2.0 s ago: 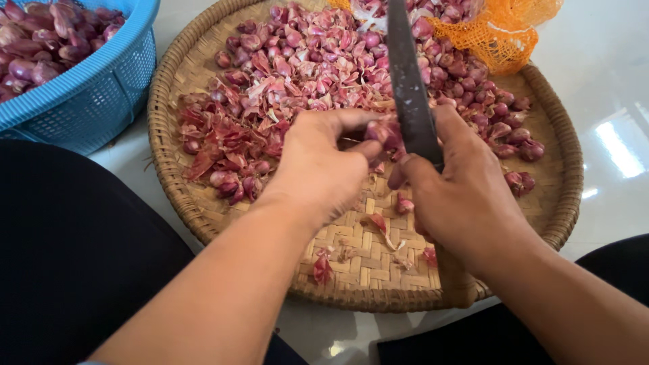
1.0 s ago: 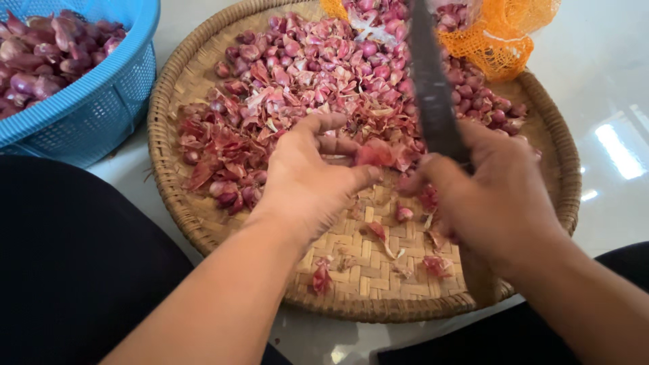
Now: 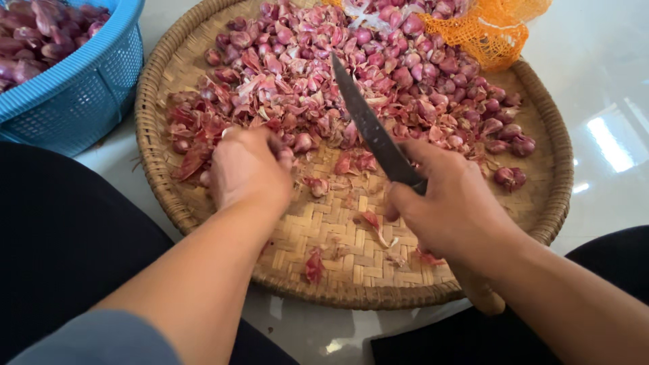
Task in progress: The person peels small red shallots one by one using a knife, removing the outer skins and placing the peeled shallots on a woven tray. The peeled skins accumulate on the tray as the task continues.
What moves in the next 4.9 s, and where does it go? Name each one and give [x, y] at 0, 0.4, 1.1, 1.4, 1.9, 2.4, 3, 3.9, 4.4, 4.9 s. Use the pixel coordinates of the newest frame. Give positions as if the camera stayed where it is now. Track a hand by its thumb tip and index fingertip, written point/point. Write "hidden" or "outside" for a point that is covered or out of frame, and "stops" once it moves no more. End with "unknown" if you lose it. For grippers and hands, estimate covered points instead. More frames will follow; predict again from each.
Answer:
knife with wooden handle: [411, 182] [406, 163] [398, 163] [398, 159] [456, 144] [434, 141] [429, 151] [419, 154] [402, 161] [409, 160]
small red shallot: [284, 155] [347, 135] [371, 155] [379, 157] [375, 132] [384, 134] [385, 145] [375, 146] [373, 153] [385, 160]
left hand: [283, 154]/[280, 149] [354, 142]/[343, 145] [378, 165]/[361, 169] [385, 168]/[364, 172] [374, 136]/[369, 152] [369, 127]/[383, 140] [373, 143]/[381, 160] [381, 153]/[374, 137] [381, 167]/[367, 149] [401, 171]/[383, 160]
right hand: [393, 189]/[388, 165] [385, 173]/[383, 171] [395, 175]/[400, 160] [399, 176]/[406, 160] [425, 149]/[421, 157] [397, 143]/[390, 154] [393, 158]/[387, 158] [398, 169]/[397, 163] [390, 176]/[403, 154] [399, 174]/[419, 164]

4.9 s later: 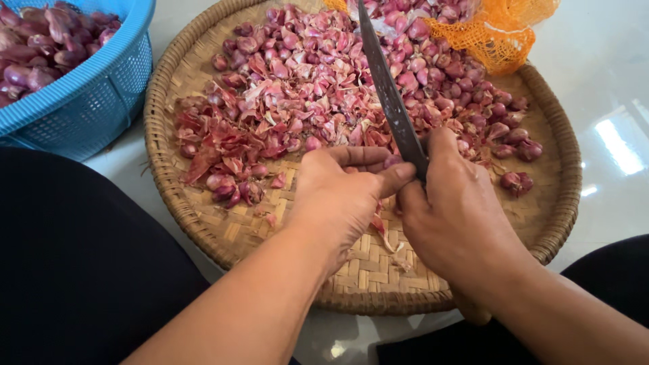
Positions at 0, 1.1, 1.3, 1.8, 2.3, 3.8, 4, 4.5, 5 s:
knife with wooden handle: [417, 162] [404, 195] [409, 184] [424, 158] [416, 160] [427, 159] [430, 152] stops
small red shallot: hidden hidden hidden [372, 146] [382, 149] [389, 141] [398, 141] [387, 137] [378, 136]
left hand: [409, 173]/[390, 162] [319, 171]/[311, 149] [341, 150]/[324, 137] [388, 156]/[374, 142] [388, 157]/[376, 139] [382, 139]/[391, 131] [386, 142]/[395, 132] [391, 142]/[399, 121] [368, 120]/[377, 135]
right hand: [407, 176]/[427, 166] [376, 193]/[379, 206] [379, 180]/[382, 207] [405, 168]/[405, 160] [401, 172]/[413, 155] [408, 169]/[419, 153] [414, 167]/[424, 144] [412, 165]/[425, 142] [400, 159]/[404, 177]

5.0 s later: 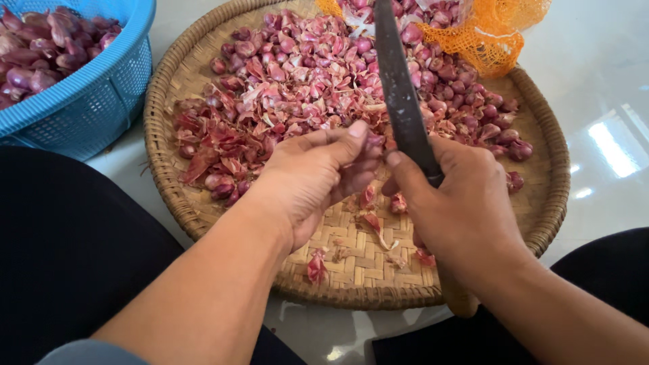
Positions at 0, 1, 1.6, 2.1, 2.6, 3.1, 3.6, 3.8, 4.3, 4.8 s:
knife with wooden handle: [419, 157] [330, 165] [374, 203] [413, 199] [408, 187] [422, 181] [418, 212] [429, 185] [426, 183] [418, 182]
small red shallot: hidden hidden hidden [327, 139] [372, 159] [392, 160] [401, 157] [387, 158] [394, 154] [385, 168]
left hand: [362, 127]/[372, 141] [274, 114]/[287, 124] [286, 166]/[269, 153] [322, 139]/[327, 129] [371, 160]/[372, 154] [392, 162]/[393, 154] [402, 165]/[397, 156] [391, 163]/[385, 155] [390, 155]/[391, 156] [387, 171]/[384, 170]
right hand: [393, 163]/[397, 180] [299, 153]/[292, 178] [354, 195]/[351, 217] [396, 196]/[392, 215] [392, 195]/[385, 177] [408, 194]/[405, 192] [400, 202]/[393, 214] [406, 192]/[401, 199] [407, 193]/[407, 186] [408, 196]/[410, 177]

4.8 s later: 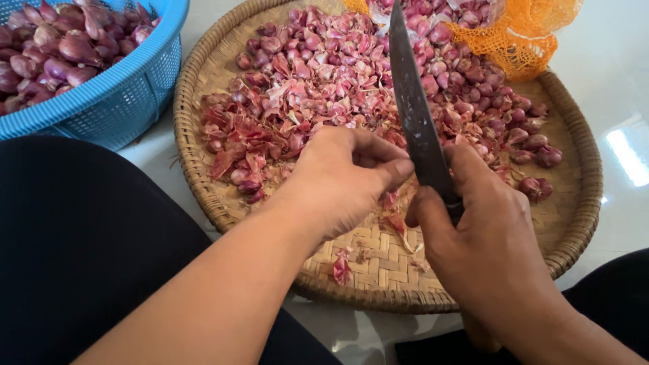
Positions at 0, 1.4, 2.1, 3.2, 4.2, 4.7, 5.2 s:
knife with wooden handle: [437, 180] [424, 200] [429, 188] [437, 187] [434, 189] [438, 196] [447, 177]
small red shallot: hidden [388, 173] [390, 164] [395, 155] [396, 158] [401, 166] [402, 160]
left hand: [405, 168]/[401, 166] [391, 188]/[376, 175] [397, 180]/[374, 170] [397, 157]/[398, 147] [403, 164]/[395, 144] [394, 163]/[397, 149] [407, 163]/[401, 151]
right hand: [427, 194]/[429, 174] [411, 208]/[399, 196] [415, 201]/[406, 182] [422, 195]/[418, 174] [418, 197]/[413, 174] [418, 192]/[413, 172] [431, 186]/[423, 181]

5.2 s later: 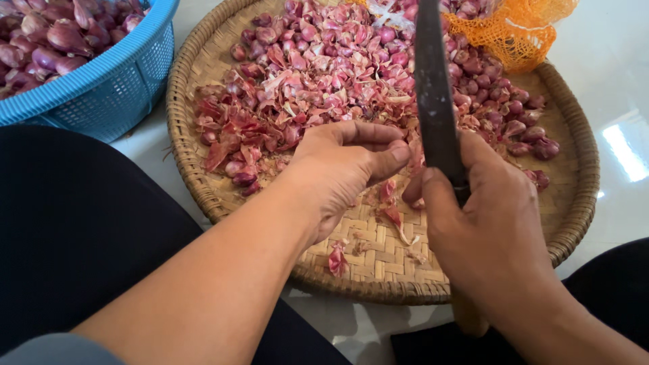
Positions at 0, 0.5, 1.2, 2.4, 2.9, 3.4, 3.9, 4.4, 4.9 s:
knife with wooden handle: [445, 165] [438, 167] [442, 166] [429, 177] [435, 172] [444, 168] [439, 167] [431, 165] [446, 170]
small red shallot: [400, 149] [405, 150] [418, 163] hidden hidden hidden hidden hidden hidden
small red shallot: hidden hidden hidden [383, 154] [393, 151] [404, 169] [402, 157] [406, 159] [416, 170]
left hand: [405, 153]/[399, 141] [407, 156]/[399, 140] [426, 173]/[408, 154] [382, 158]/[382, 154] [386, 156]/[393, 151] [398, 158]/[405, 160] [410, 155]/[394, 166] [416, 157]/[404, 170] [423, 174]/[416, 170]
right hand: [428, 175]/[421, 170] [425, 177]/[421, 173] [424, 179]/[440, 167] [407, 181]/[404, 195] [414, 175]/[414, 190] [418, 169]/[420, 184] [419, 175]/[419, 169] [421, 183]/[440, 173] [427, 179]/[436, 174]

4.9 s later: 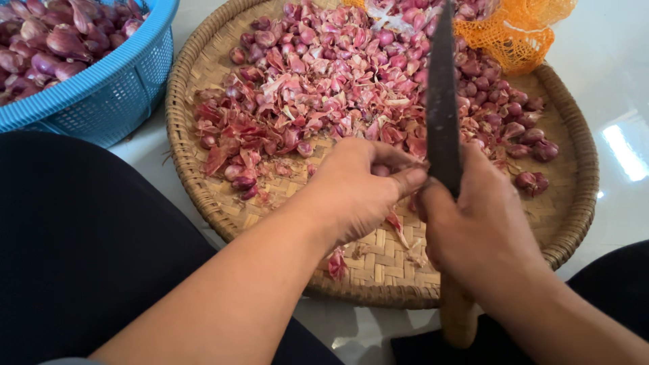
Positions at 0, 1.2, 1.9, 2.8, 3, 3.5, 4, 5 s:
knife with wooden handle: [445, 174] [439, 169] [452, 167] [444, 171] [437, 168] [459, 185] [432, 168] [449, 173]
small red shallot: hidden [398, 160] [402, 146] [404, 138] [410, 138] [406, 137] [393, 148] [394, 155]
left hand: [422, 178]/[415, 174] [401, 174]/[391, 162] [407, 159]/[401, 147] [404, 149]/[399, 132] [410, 137]/[404, 141] [405, 147]/[405, 121] [404, 163]/[392, 128] [403, 166]/[393, 133]
right hand: [426, 183]/[435, 178] [425, 179]/[425, 171] [429, 172]/[435, 154] [420, 175]/[420, 165] [420, 182]/[426, 162] [434, 184]/[439, 157] [414, 178]/[410, 170] [424, 175]/[417, 170]

